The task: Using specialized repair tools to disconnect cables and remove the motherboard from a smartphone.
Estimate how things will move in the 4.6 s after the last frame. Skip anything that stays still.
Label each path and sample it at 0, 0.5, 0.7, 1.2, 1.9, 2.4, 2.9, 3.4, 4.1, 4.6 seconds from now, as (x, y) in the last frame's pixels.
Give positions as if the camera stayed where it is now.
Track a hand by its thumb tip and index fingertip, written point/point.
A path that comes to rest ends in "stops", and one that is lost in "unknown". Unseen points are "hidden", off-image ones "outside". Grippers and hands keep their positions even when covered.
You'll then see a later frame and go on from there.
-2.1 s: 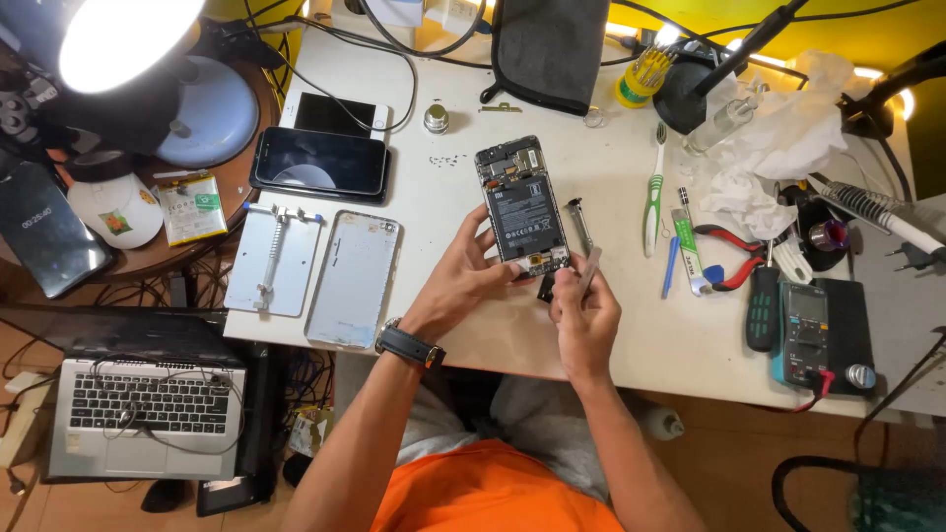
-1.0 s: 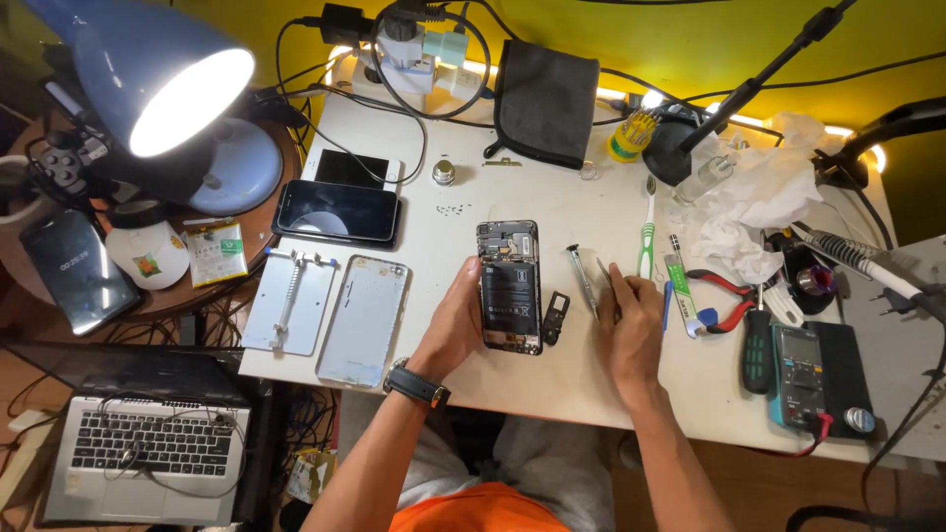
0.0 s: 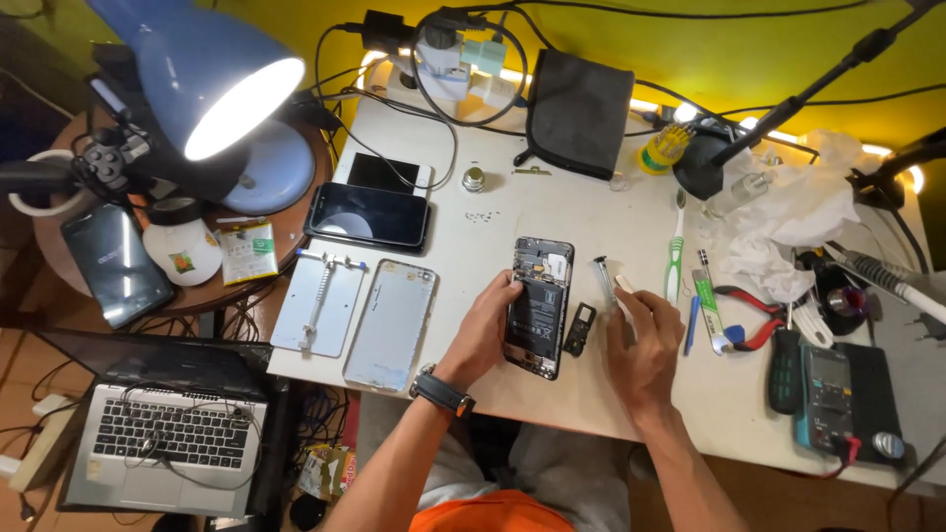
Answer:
opened smartphone with exposed battery: (538, 306) (538, 316) (540, 315) (540, 319) (551, 306) (553, 310) (550, 316) (550, 315) (557, 327) (559, 325)
metal tweezers: (625, 288) (643, 307) (643, 307) (643, 307) (643, 307) (643, 307) (643, 307) (643, 307) (665, 300) (666, 310)
left hand: (522, 282)/(542, 280) (527, 292)/(534, 305) (528, 286)/(535, 301) (526, 292)/(529, 308) (529, 294)/(541, 291) (531, 290)/(549, 289) (522, 294)/(539, 303) (526, 289)/(546, 285) (536, 300)/(547, 308) (545, 296)/(555, 287)
right hand: (616, 309)/(618, 293) (613, 308)/(614, 293) (616, 308)/(617, 292) (616, 320)/(620, 300) (548, 311)/(542, 279) (546, 314)/(535, 290) (549, 315)/(588, 264) (614, 303)/(617, 299) (644, 306)/(642, 300) (622, 311)/(622, 305)

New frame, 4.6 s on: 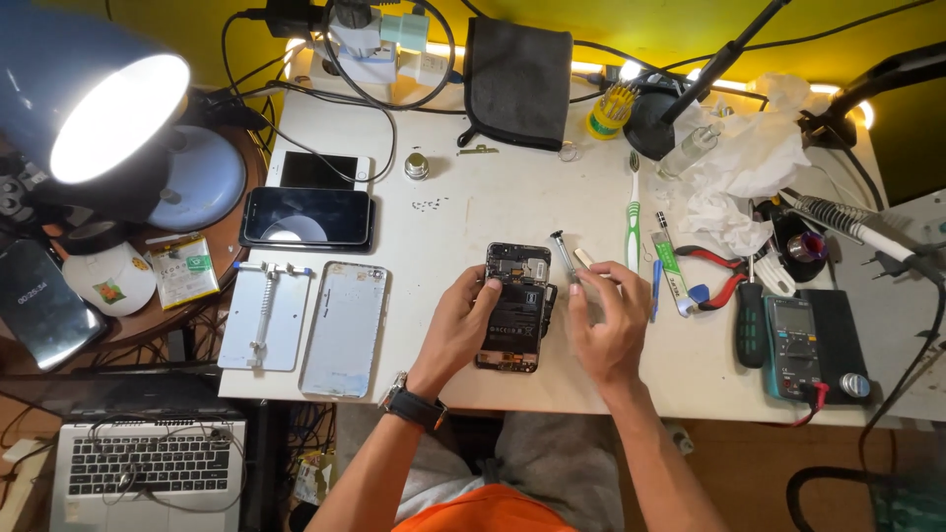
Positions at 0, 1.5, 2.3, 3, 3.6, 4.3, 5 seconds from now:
opened smartphone with exposed battery: (513, 307) (512, 310) (498, 317) (496, 316) (505, 304) stops
left hand: (494, 279)/(506, 268) (488, 278)/(496, 271) (478, 300)/(458, 263) (518, 379)/(493, 327) (516, 365)/(509, 318) stops
right hand: (578, 284)/(577, 278) (536, 306)/(541, 275) (504, 311)/(516, 271) (508, 306)/(511, 287) (500, 284)/(493, 268) (488, 280)/(474, 273) (489, 286)/(489, 274)

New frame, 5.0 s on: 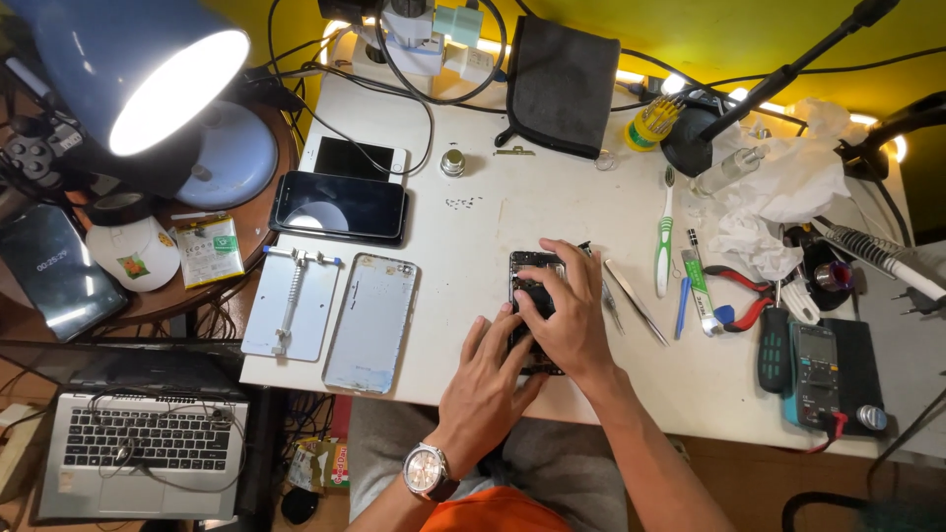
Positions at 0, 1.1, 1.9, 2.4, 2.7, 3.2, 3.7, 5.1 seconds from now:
opened smartphone with exposed battery: (535, 310) (551, 304) (548, 303) (548, 303) (549, 304) (546, 300) (546, 300) (559, 305)
silver precision screwdriver: (605, 288) (622, 272) (668, 288) (668, 287) (673, 287) (676, 293) (702, 290) (617, 279)
left hand: (541, 371)/(537, 327) (581, 360)/(567, 307) (582, 355)/(550, 301) (578, 354)/(548, 303) (581, 353)/(554, 308) (579, 354)/(597, 338) (578, 358)/(597, 350) (581, 336)/(577, 299)
right hand: (521, 290)/(522, 278) (621, 298)/(621, 273) (637, 304)/(688, 283) (641, 302)/(693, 284) (644, 302)/(692, 283) (645, 305)/(717, 280) (678, 305)/(720, 281) (709, 311)/(719, 290)

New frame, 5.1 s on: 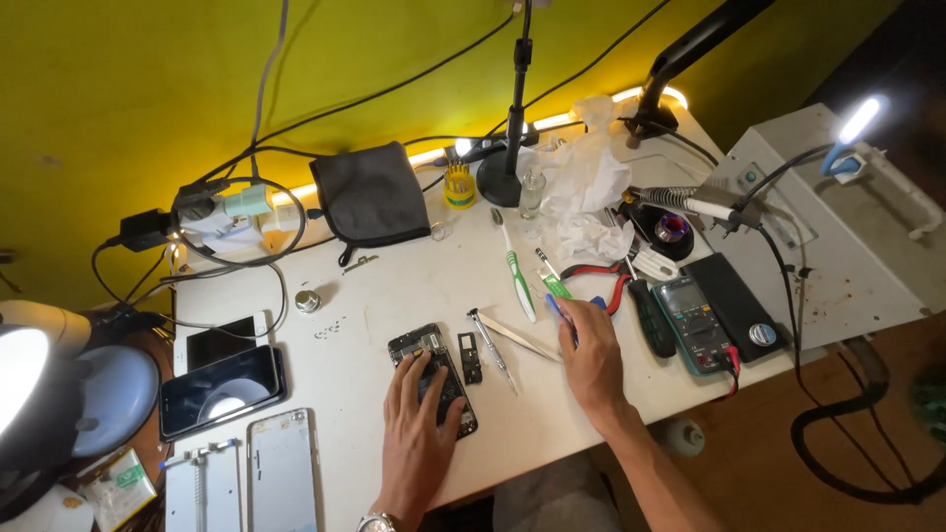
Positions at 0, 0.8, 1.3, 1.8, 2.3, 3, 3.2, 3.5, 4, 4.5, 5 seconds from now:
opened smartphone with exposed battery: (433, 381) (429, 389) (427, 389) (439, 400) (435, 402) stops
blue plastic pry tool: (560, 315) (562, 312) (562, 306) (446, 341) (436, 349) (419, 356) (420, 363) (425, 386) (420, 390) (421, 388) (428, 383)
left hand: (461, 400)/(444, 369) (391, 396)/(387, 381) (402, 380)/(393, 362) (452, 406)/(411, 374) (451, 409)/(406, 377) (455, 413)/(408, 378) (455, 414)/(409, 378) (452, 418)/(410, 379) (451, 420)/(409, 378) (454, 430)/(404, 383) (460, 432)/(403, 384)
right hand: (564, 320)/(559, 301) (568, 323)/(560, 310) (571, 316)/(568, 294) (443, 345)/(450, 332) (430, 353)/(440, 340) (404, 358)/(416, 350) (407, 368)/(416, 359) (417, 391)/(422, 388) (414, 410)/(410, 380) (426, 413)/(414, 378) (434, 405)/(427, 383)

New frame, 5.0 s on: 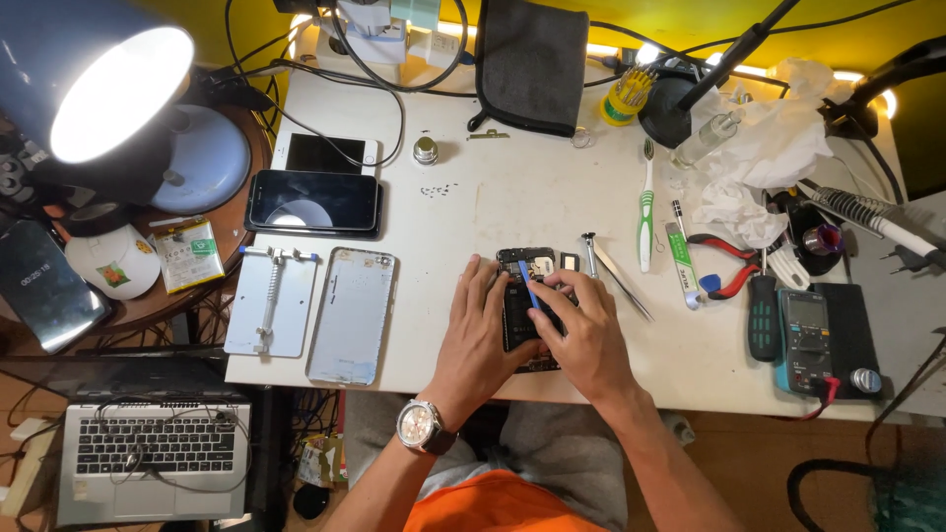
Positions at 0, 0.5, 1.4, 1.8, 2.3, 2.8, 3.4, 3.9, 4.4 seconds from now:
blue plastic pry tool: (529, 285) (541, 275) (544, 273) (553, 280) (555, 272) (540, 291) (555, 253) (567, 263) (556, 249)
left hand: (542, 344)/(504, 276) (545, 346)/(507, 275) (549, 349)/(512, 275) (549, 349)/(514, 275) (549, 350)/(515, 275) (545, 351)/(514, 278) (549, 350)/(514, 276) (551, 343)/(519, 276) (550, 303)/(526, 254)
right hand: (530, 309)/(530, 285) (558, 286)/(553, 267) (553, 279)/(554, 271) (547, 282)/(555, 280) (543, 271)/(546, 265) (529, 291)/(532, 278) (542, 250)/(543, 246) (559, 264)/(555, 251) (561, 256)/(554, 243)

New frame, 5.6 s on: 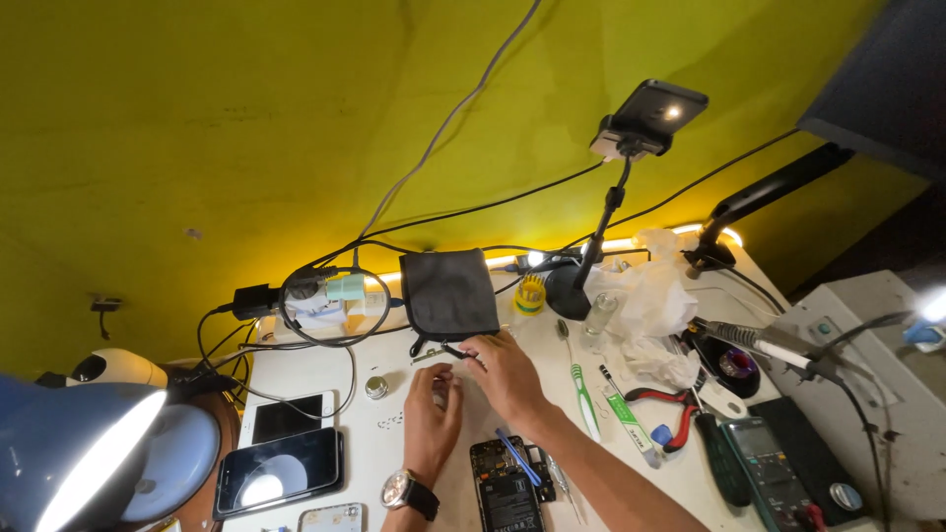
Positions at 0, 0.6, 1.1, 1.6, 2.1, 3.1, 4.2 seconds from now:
opened smartphone with exposed battery: (507, 489) (507, 489) (507, 489) (507, 489) (512, 502) (510, 510) (510, 510)
black rectangular speaker module: (541, 473) (541, 473) (541, 473) (541, 473) (541, 473) (541, 473) (393, 457)
narrow black motherboard cover: (457, 352) (422, 440) (376, 473) (367, 480) (375, 477) stops
left hand: (456, 379)/(453, 369) (440, 494)/(436, 478) (416, 521)/(416, 513) (416, 522)/(416, 514) outside/(482, 512) outside/(473, 518) (426, 521)/(398, 490)
right hand: (464, 363)/(462, 348) (430, 448)/(425, 433) (385, 474)/(372, 465) (380, 466)/(364, 469) (525, 450)/(526, 432) (548, 483)/(536, 449) (417, 456)/(410, 450)

